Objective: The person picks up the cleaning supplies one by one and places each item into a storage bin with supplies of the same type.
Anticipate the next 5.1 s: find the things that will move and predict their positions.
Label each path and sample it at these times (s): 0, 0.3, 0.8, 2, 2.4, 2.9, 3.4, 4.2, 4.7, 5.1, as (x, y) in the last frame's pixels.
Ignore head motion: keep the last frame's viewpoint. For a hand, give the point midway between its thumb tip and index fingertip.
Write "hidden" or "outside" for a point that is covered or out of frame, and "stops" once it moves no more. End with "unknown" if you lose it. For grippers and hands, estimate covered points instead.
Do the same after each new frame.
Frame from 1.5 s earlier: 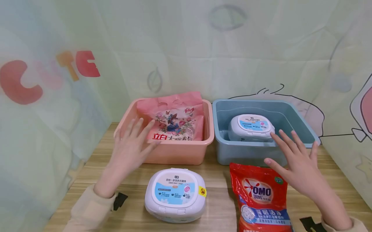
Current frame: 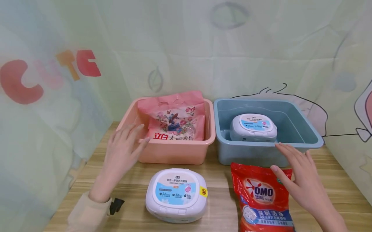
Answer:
left hand: (140, 132) (138, 134) (138, 136) (129, 141) stops
right hand: (265, 156) (265, 158) (266, 164) (271, 186) (272, 196) (272, 203) (270, 209) (265, 219) stops

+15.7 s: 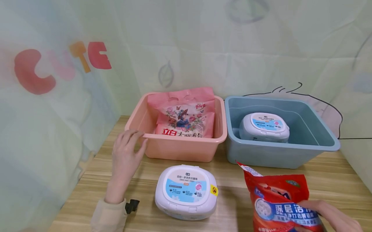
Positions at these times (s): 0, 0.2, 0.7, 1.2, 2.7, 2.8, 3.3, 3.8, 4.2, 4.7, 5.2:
red OMO detergent bag: (281, 204) (280, 203) (279, 202) (278, 201) (274, 187) (273, 186) (267, 180) (257, 173) (252, 171) (249, 169) (244, 167)
right hand: (287, 215) (286, 215) (285, 214) (284, 212) (281, 200) (280, 200) (272, 194) (264, 185) (260, 183) (257, 180) (252, 176)

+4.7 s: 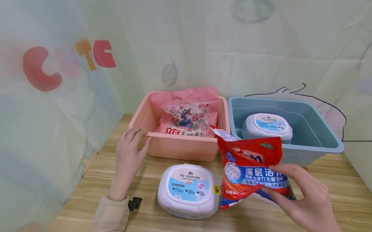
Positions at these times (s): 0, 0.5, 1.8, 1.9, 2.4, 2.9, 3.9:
red OMO detergent bag: (252, 169) (247, 167) (243, 146) (243, 145) (238, 135) (231, 123) (214, 104)
right hand: (260, 180) (255, 176) (253, 154) (254, 153) (248, 144) (239, 131) (220, 111)

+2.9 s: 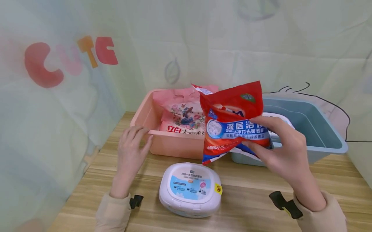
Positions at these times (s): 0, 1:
red OMO detergent bag: (233, 121) (216, 103)
right hand: (241, 129) (222, 110)

